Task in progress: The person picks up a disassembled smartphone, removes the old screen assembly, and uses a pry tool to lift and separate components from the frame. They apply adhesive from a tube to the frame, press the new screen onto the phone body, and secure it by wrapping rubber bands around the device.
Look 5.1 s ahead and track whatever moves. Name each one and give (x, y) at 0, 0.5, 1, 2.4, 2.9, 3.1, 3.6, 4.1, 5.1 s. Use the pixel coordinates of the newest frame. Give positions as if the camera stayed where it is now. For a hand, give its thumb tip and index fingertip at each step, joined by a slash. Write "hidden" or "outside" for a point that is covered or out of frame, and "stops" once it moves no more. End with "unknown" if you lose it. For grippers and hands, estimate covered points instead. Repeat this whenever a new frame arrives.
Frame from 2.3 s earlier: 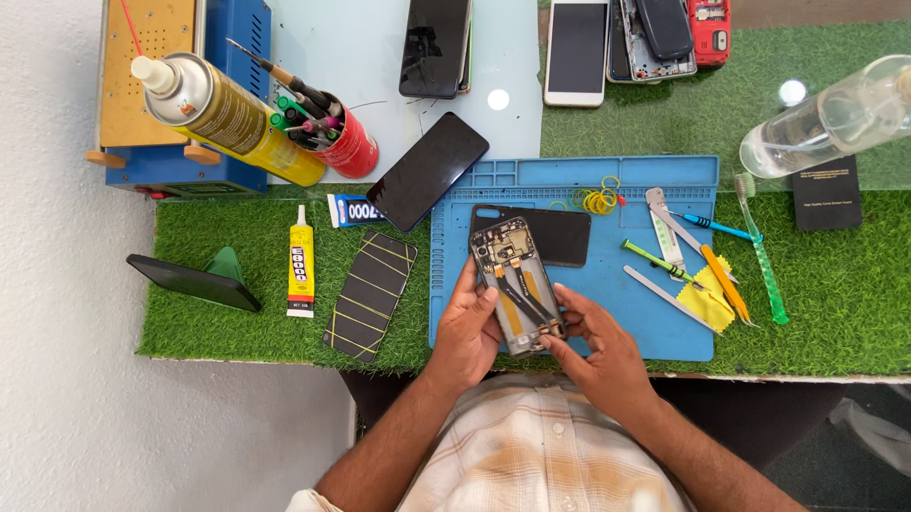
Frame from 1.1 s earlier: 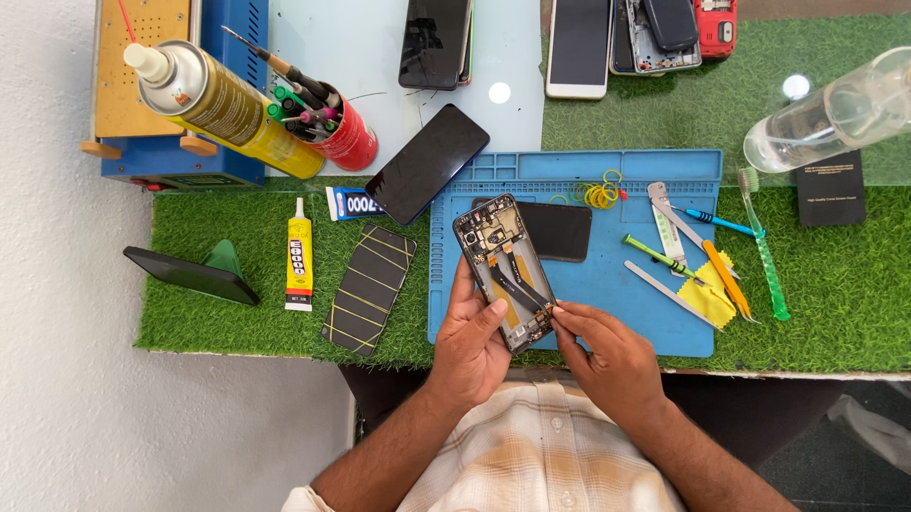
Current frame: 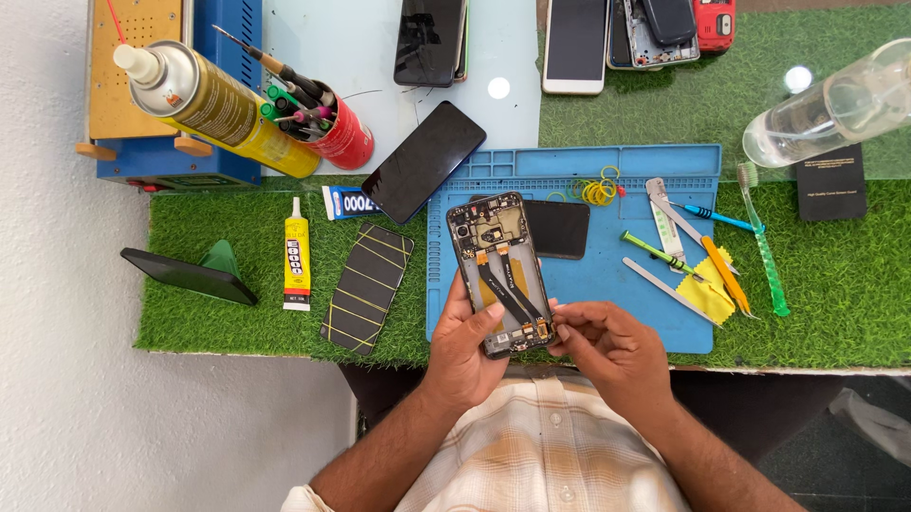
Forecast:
disassembled smartphone frame: (501, 274) (499, 277) (505, 276) (430, 330) (445, 323) (448, 320) (478, 286) (487, 265) (490, 264)
black smartphone with blue edges: (423, 162) (423, 162) (423, 162) (424, 155) (585, 148) (663, 123) (661, 148) stops
black flex cable assembly: (511, 292) (507, 291) (512, 293) (438, 347) (451, 339) (455, 336) (484, 301) (496, 280) (500, 278)
phone motherboard: (490, 225) (490, 226) (498, 226) (419, 283) (438, 276) (442, 273) (474, 236) (475, 213) (479, 210)
left hand: (496, 312)/(496, 258) (496, 315)/(494, 247) (499, 332)/(486, 247) (423, 375)/(409, 301) (438, 362)/(428, 289) (440, 360)/(435, 288) (472, 329)/(463, 253) (479, 327)/(468, 238) (477, 326)/(471, 234)
right hand: (566, 333)/(560, 310) (540, 345)/(532, 322) (543, 325)/(540, 286) (424, 223)/(396, 190) (589, 186)/(581, 146) (625, 179)/(619, 135) (612, 179)/(600, 153) (535, 334)/(522, 312) (544, 334)/(527, 311)

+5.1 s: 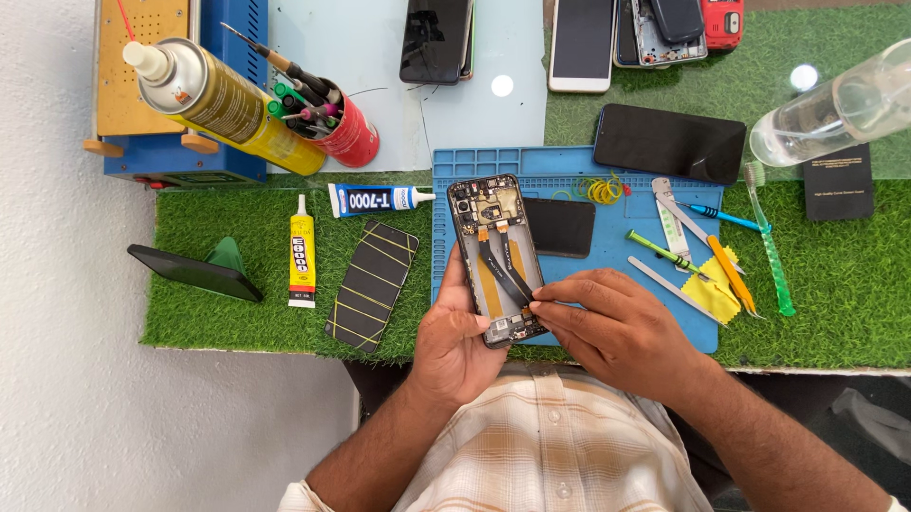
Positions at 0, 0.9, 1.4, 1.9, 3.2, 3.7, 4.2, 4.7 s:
disassembled smartphone frame: (498, 260) (500, 267) (485, 256) (483, 250) (528, 269) (528, 278) (519, 274) (535, 287)
black flex cable assembly: (508, 274) (516, 287) (500, 274) (497, 264) (538, 272) (551, 296) (528, 292) (541, 295)
phone motherboard: (487, 205) (489, 221) (465, 207) (456, 202) (522, 216) (521, 223) (510, 219) (533, 232)
left hand: (485, 323)/(479, 230) (502, 351)/(483, 249) (492, 331)/(461, 236) (502, 312)/(464, 231) (518, 348)/(513, 242) (513, 348)/(515, 241) (510, 343)/(509, 243) (516, 354)/(522, 255)
right hand: (552, 330)/(537, 308) (538, 338)/(541, 323) (538, 340)/(544, 312) (520, 363)/(525, 316) (557, 352)/(546, 339) (587, 341)/(580, 334) (553, 369)/(560, 308) (584, 307)/(584, 302)

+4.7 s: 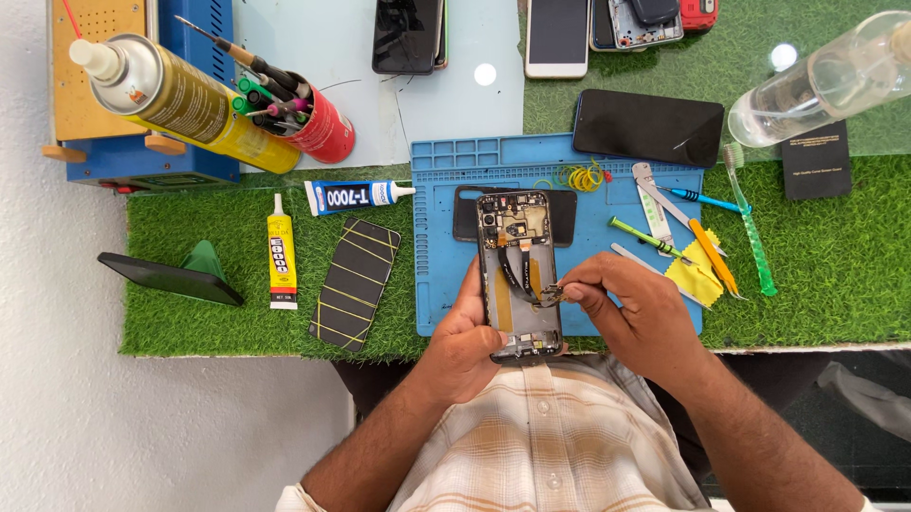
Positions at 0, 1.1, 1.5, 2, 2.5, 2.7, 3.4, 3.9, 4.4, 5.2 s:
disassembled smartphone frame: (518, 274) (507, 263) (513, 277) (506, 273) (492, 276) (506, 278) (488, 276) (489, 281) (545, 263) (556, 259)
black flex cable assembly: (525, 282) (512, 277) (520, 281) (595, 272) (578, 240) stops
phone motherboard: (514, 219) (501, 212) (508, 224) (501, 218) (487, 226) (505, 229) hidden hidden (523, 221) (536, 216)
left hand: (502, 342)/(505, 242) (515, 298)/(505, 240) (518, 304)/(511, 252) (512, 305)/(506, 248) (474, 297)/(486, 248) (485, 282)/(490, 239) (438, 242)/(507, 219) (450, 250)/(475, 217) (359, 272)/(362, 247) (129, 162)/(112, 93)
right hand: (568, 292)/(568, 287) (552, 308)/(535, 280) (565, 307)/(547, 296) (608, 279)/(609, 272) (619, 262)/(605, 247) (568, 309)/(563, 281) (498, 369)/(499, 308) (510, 372)/(509, 306) (585, 308)/(575, 270) (598, 302)/(588, 266)

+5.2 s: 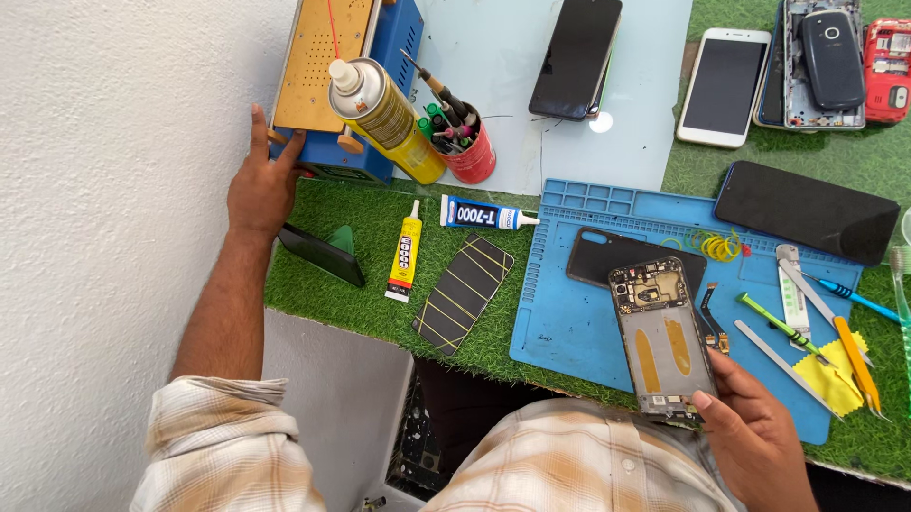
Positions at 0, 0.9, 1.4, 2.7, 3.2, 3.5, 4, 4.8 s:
disassembled smartphone frame: (663, 337) (639, 338) (624, 362) (555, 365) (568, 370) (569, 371) (588, 375) (625, 410)
orange tweezers: (858, 366) (858, 366) (858, 366) (858, 366) (858, 366) (893, 367) outside (849, 365)
phone motherboard: (651, 287) (627, 288) (630, 312) (560, 314) (574, 319) (574, 320) (594, 324) (639, 359)
left hand: (305, 160)/(314, 105) (615, 325)/(594, 251) (619, 349)/(604, 260) (553, 338)/(547, 268) (567, 341)/(559, 273) (567, 344)/(561, 275) (591, 351)/(578, 275) (633, 389)/(617, 292)
right hand: (705, 397)/(699, 354) (684, 396)/(663, 350) (674, 387)/(683, 342) (878, 332)/(900, 320) (830, 345)/(847, 339) (887, 328)/(892, 321) (889, 343)/outside (749, 370)/(790, 348)

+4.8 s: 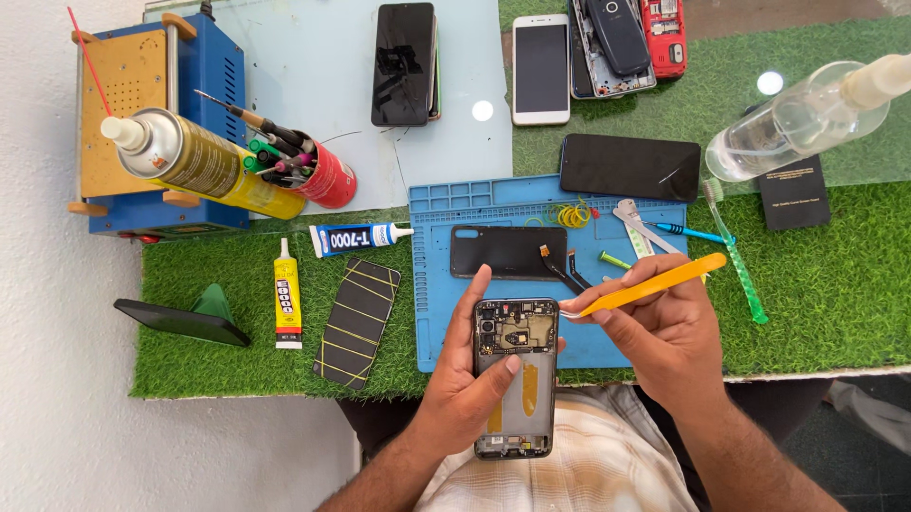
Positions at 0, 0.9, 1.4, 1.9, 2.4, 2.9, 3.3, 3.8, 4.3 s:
disassembled smartphone frame: (515, 378) (501, 375) (504, 374) (506, 371) (511, 374) (514, 363) (514, 357) (513, 354) (513, 349)
orange tweezers: (646, 287) (633, 311) (626, 331) (626, 332) (624, 337) (625, 338) (664, 315) (574, 352) (558, 360)
phone motherboard: (517, 329) (502, 318) (503, 316) (506, 315) (514, 312) (515, 308) (514, 306) (516, 302) (508, 299)
left hand: (516, 357)/(486, 273) (499, 349)/(473, 265) (500, 348)/(473, 265) (503, 348)/(476, 266) (506, 346)/(488, 263) (511, 340)/(487, 257) (508, 336)/(485, 262) (514, 333)/(491, 258) (508, 329)/(474, 257)
right hand: (603, 310)/(626, 282) (596, 329)/(614, 306) (587, 350)/(590, 325) (581, 350)/(582, 326) (583, 351)/(583, 338) (583, 351)/(585, 339) (632, 338)/(629, 331) (546, 333)/(538, 295) (556, 334)/(531, 300)

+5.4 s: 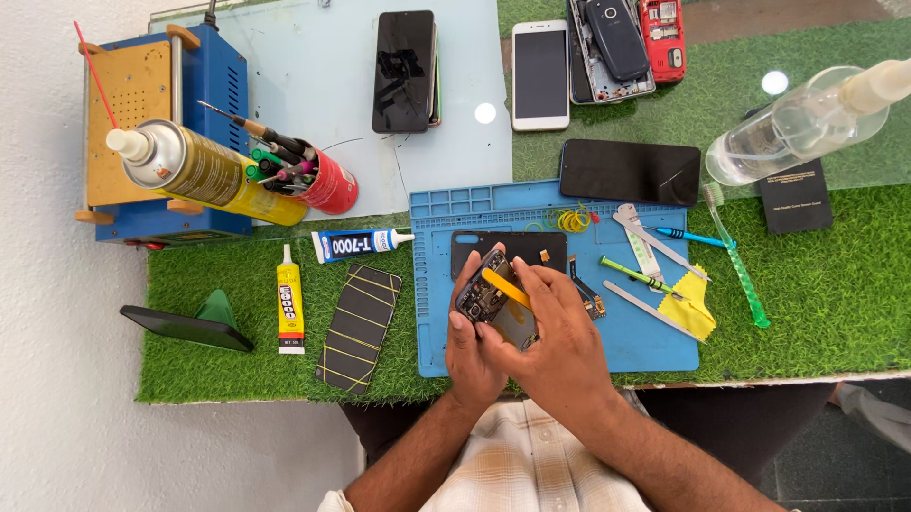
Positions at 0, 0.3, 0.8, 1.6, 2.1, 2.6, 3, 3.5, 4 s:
disassembled smartphone frame: (505, 306) (506, 305) (503, 306) (503, 308) (502, 308) (497, 312) (450, 327) (423, 334) (443, 336)
orange tweezers: (517, 293) (517, 289) (512, 294) (514, 292) (520, 293) (527, 297) (561, 301) (548, 321) (540, 257)
phone motherboard: (487, 290) (490, 289) (488, 290) (489, 293) (489, 294) (499, 305) (534, 309) (537, 327) (529, 255)
left hand: (450, 315)/(476, 257) (451, 308)/(484, 255) (451, 313)/(483, 260) (447, 311)/(482, 259) (447, 310)/(483, 257) (428, 293)/(468, 248) (377, 300)/(421, 254) (366, 296)/(404, 268) (428, 308)/(429, 278)
right hand: (488, 332)/(521, 265) (491, 330)/(525, 265) (488, 334)/(522, 271) (495, 334)/(525, 269) (495, 334)/(527, 269) (501, 342)/(529, 270) (532, 344)/(559, 283) (544, 357)/(554, 301) (542, 281)/(534, 234)

